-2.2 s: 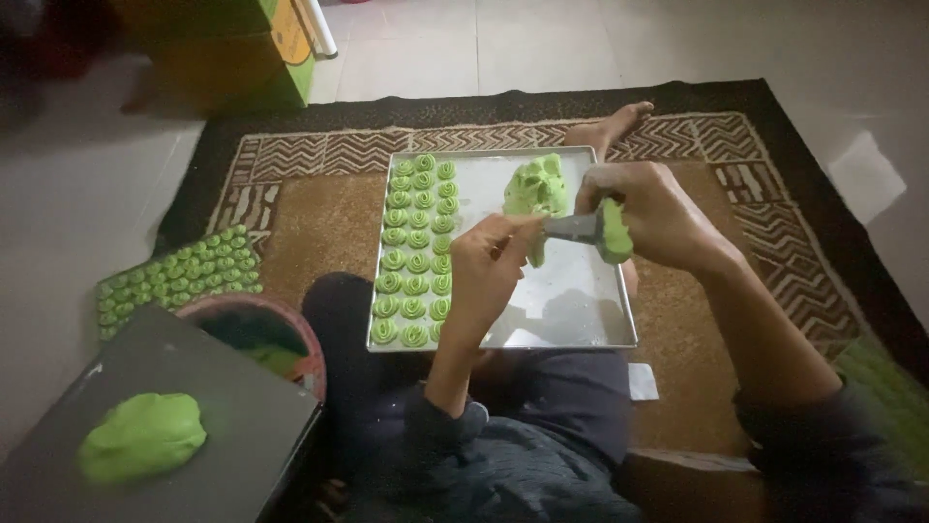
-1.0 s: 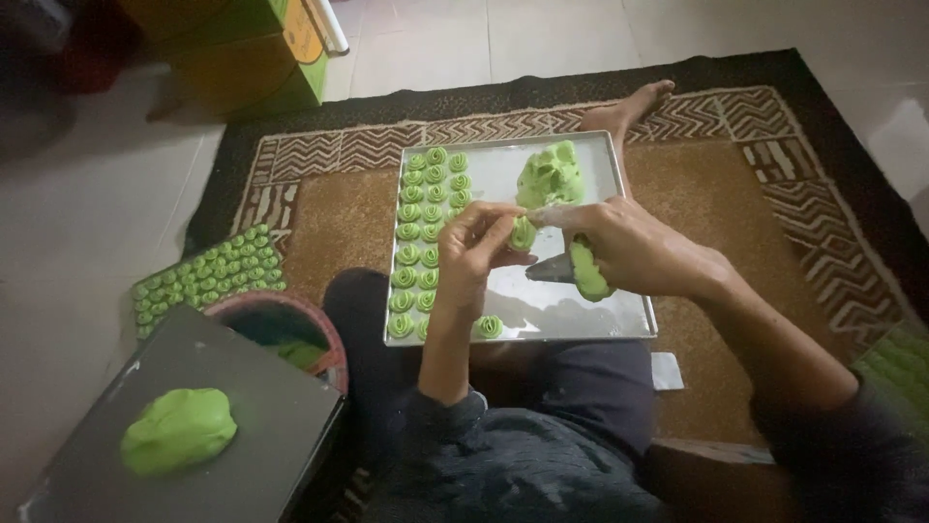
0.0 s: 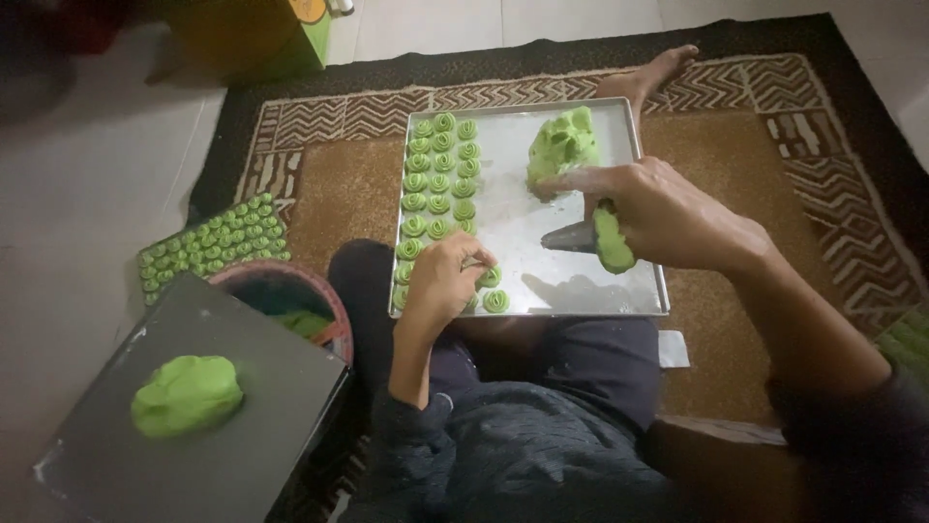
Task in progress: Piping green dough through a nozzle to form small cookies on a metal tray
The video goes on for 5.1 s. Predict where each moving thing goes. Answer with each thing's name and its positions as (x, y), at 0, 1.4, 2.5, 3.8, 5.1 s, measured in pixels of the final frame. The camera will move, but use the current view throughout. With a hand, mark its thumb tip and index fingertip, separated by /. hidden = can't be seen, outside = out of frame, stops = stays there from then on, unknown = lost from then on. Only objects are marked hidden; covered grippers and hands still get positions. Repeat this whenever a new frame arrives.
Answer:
metal piping nozzle with green dough: (578, 238) (576, 242) (598, 169) (530, 182) (511, 189)
left hand: (488, 273)/(492, 271) (438, 269)/(475, 247) (548, 160)/(549, 124) (532, 156)/(545, 153) (514, 175)/(524, 154)
right hand: (585, 239)/(547, 191) (583, 241)/(539, 198) (592, 178)/(590, 150) (562, 218)/(528, 158) (553, 215)/(536, 195)

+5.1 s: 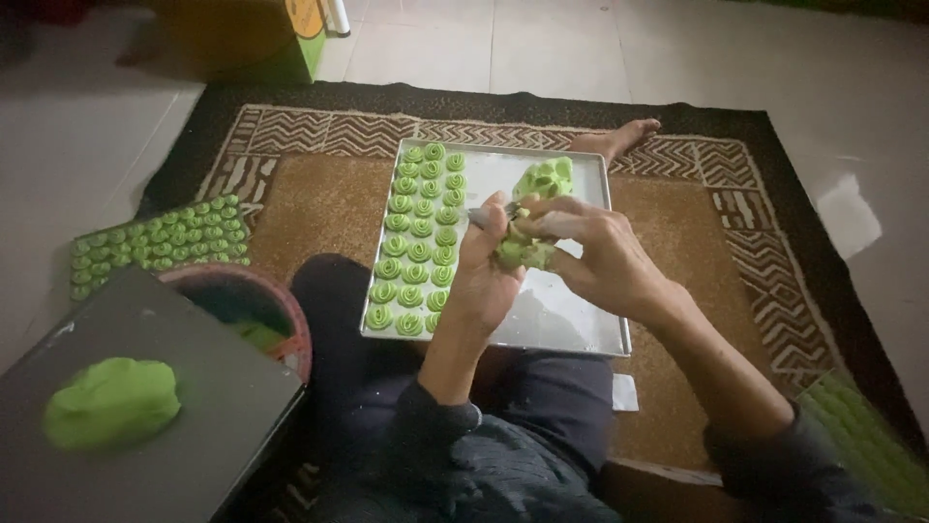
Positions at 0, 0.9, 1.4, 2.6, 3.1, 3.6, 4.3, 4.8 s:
metal piping nozzle with green dough: (495, 222) (498, 225) (389, 194) (253, 190) (257, 195) (252, 208) (255, 210) (255, 199)
silver metal baking tray: (499, 244) (499, 244) (505, 238) (409, 239) (398, 233) (389, 208) (383, 196) (380, 192)
left hand: (498, 210)/(508, 192) (515, 216)/(508, 203) (415, 187)/(395, 173) (281, 182)/(264, 174) (287, 191)/(267, 174) (279, 213)/(264, 189) (282, 213)/(266, 192) (282, 203)/(266, 182)
right hand: (534, 251)/(520, 230) (538, 247)/(526, 193) (578, 212)/(590, 154) (554, 229)/(535, 225) (522, 192)/(517, 162) (554, 134)/(593, 89) (577, 108)/(640, 102) (563, 163)/(602, 142)

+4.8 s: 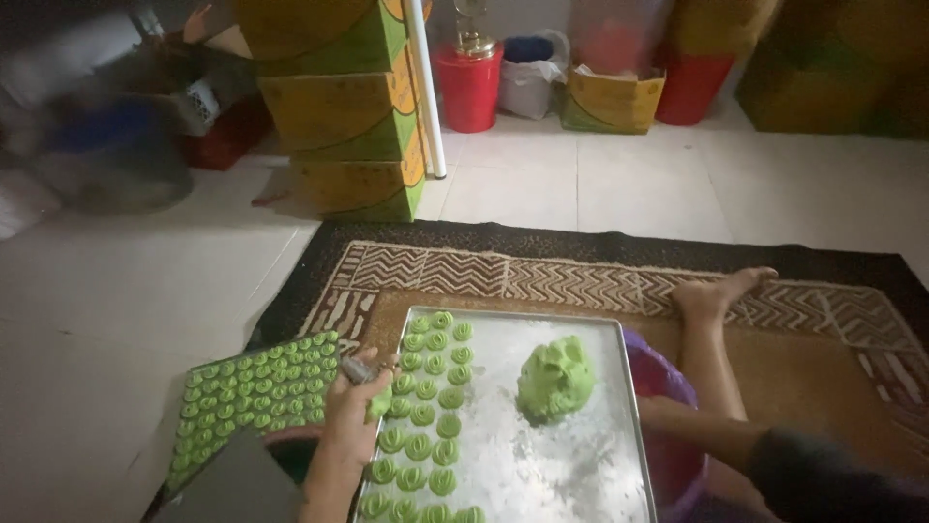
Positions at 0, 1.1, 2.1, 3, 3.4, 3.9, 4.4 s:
metal piping nozzle with green dough: (361, 373) (413, 384) (505, 368) (583, 456) (587, 445) (591, 459) (586, 445)
silver metal baking tray: (508, 429) (571, 477) stops
left hand: (385, 380)/(372, 354) (445, 390)/(422, 368) (543, 389)/(512, 323) (592, 435)/(598, 404) (596, 437)/(606, 413) (607, 441)/(612, 418) (592, 422)/(605, 410)
right hand: (670, 324)/(714, 303) (635, 496)/(615, 442) (673, 431)/(660, 399) outside/(604, 478) outside/(605, 458) (628, 497)/(601, 467) (639, 503)/(616, 465)

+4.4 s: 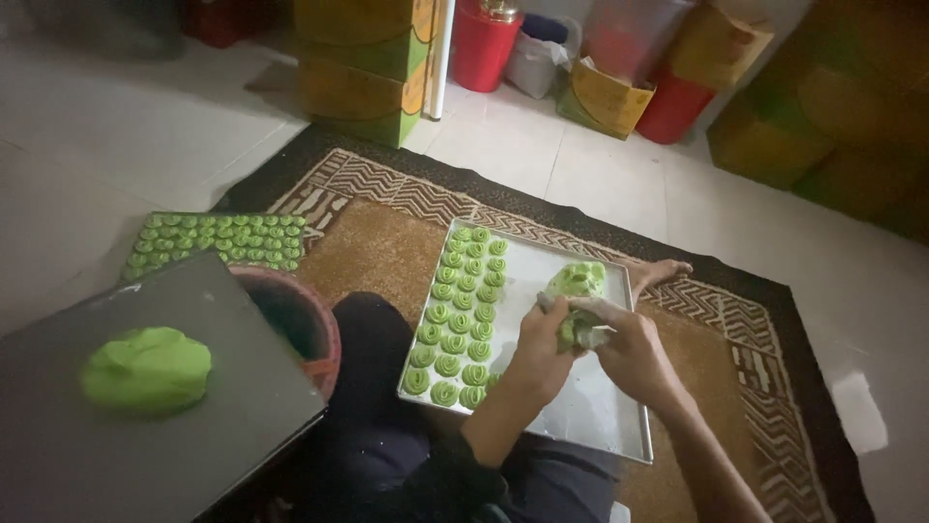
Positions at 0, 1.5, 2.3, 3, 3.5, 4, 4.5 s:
metal piping nozzle with green dough: (555, 305) (564, 306) (580, 312) (651, 329) (638, 315) (603, 360) (599, 370)
green swirl cookie: hidden (544, 291) (551, 301) (610, 326) (601, 328) (578, 301) (575, 326)
left hand: (563, 291)/(570, 294) (583, 297)/(572, 297) (591, 303)/(590, 303) (603, 314)/(613, 297) (583, 312)/(580, 319) (555, 290)/(555, 293) (566, 308)/(573, 302)
right hand: (586, 339)/(576, 311) (570, 317)/(581, 311) (593, 329)/(600, 316) (660, 336)/(654, 316) (639, 316)/(643, 274) (638, 364)/(609, 360) (648, 379)/(602, 354)

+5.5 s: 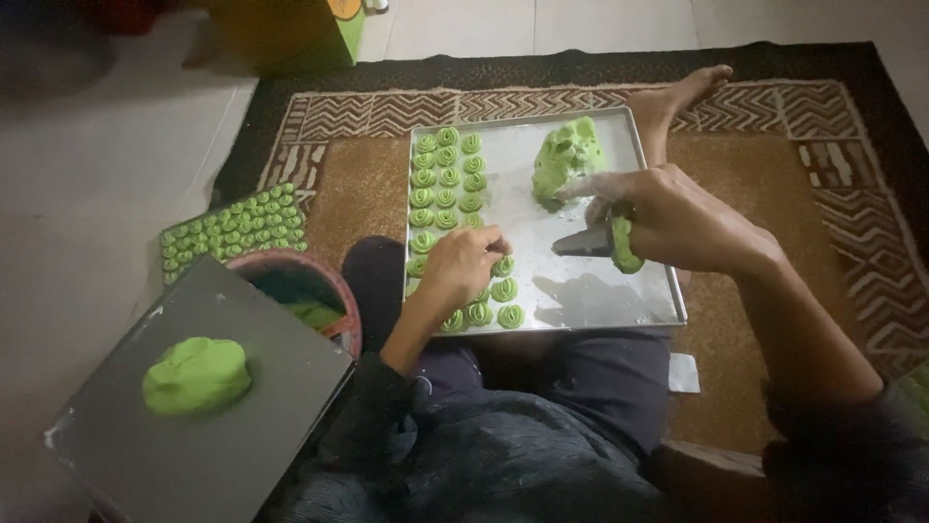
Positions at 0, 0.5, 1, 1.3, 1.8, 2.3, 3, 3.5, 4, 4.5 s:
metal piping nozzle with green dough: (588, 243) (587, 244) (585, 232) (608, 167) (569, 188) (559, 192) (513, 189) (551, 188) (541, 187) (552, 190)
left hand: (498, 258)/(504, 258) (483, 254)/(506, 250) (475, 258)/(516, 231) (572, 152)/(559, 99) (581, 167)/(588, 171) (566, 171)/(568, 161) (514, 159)/(530, 157) (563, 171)/(577, 164) (543, 169)/(557, 158) (552, 164)/(543, 175)
right hand: (643, 235)/(566, 204) (633, 239)/(561, 209) (615, 227)/(568, 201) (614, 160)/(605, 141) (588, 195)/(596, 181) (584, 201)/(583, 180) (547, 214)/(530, 190) (577, 203)/(565, 182) (568, 206)/(549, 178) (566, 206)/(560, 183)

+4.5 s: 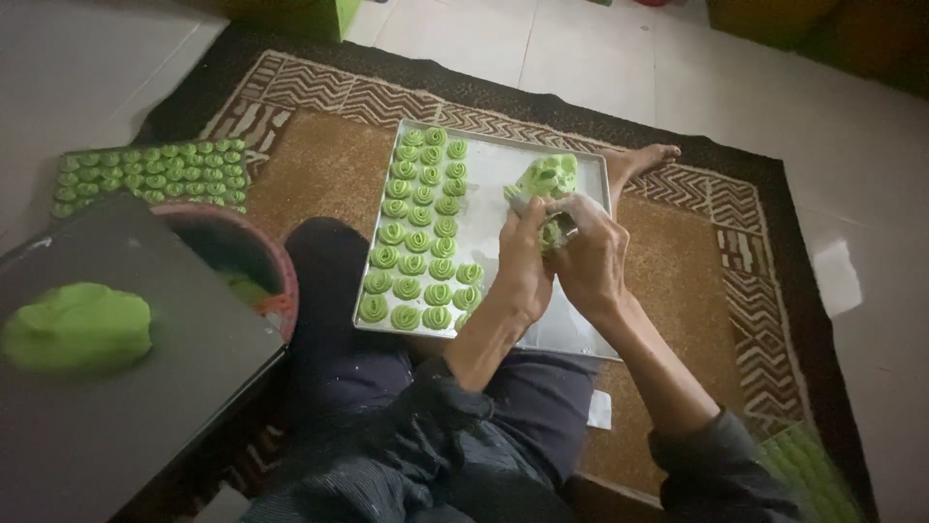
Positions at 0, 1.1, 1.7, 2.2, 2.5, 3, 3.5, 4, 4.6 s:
metal piping nozzle with green dough: (531, 212) (564, 203) (587, 227) (580, 224) (552, 255) (545, 265) (566, 251) (557, 256) (558, 254)
green swirl cookie: (512, 192) (524, 201) (527, 208) (529, 213) (515, 200) (522, 219) (492, 213) (473, 248) (470, 246)
left hand: (538, 188)/(522, 197) (569, 192)/(584, 197) (558, 207)/(559, 219) (509, 191)/(510, 193) (482, 184)/(481, 186) (510, 198)/(507, 199) (484, 195)/(497, 193) (469, 234)/(480, 241) (457, 238)/(490, 226)
right hand: (543, 230)/(544, 207) (568, 201)/(581, 200) (582, 233)/(589, 210) (569, 221)/(573, 180) (554, 263)/(535, 217) (556, 274)/(524, 199) (573, 258)/(554, 172) (573, 251)/(562, 247) (551, 255)/(538, 202)

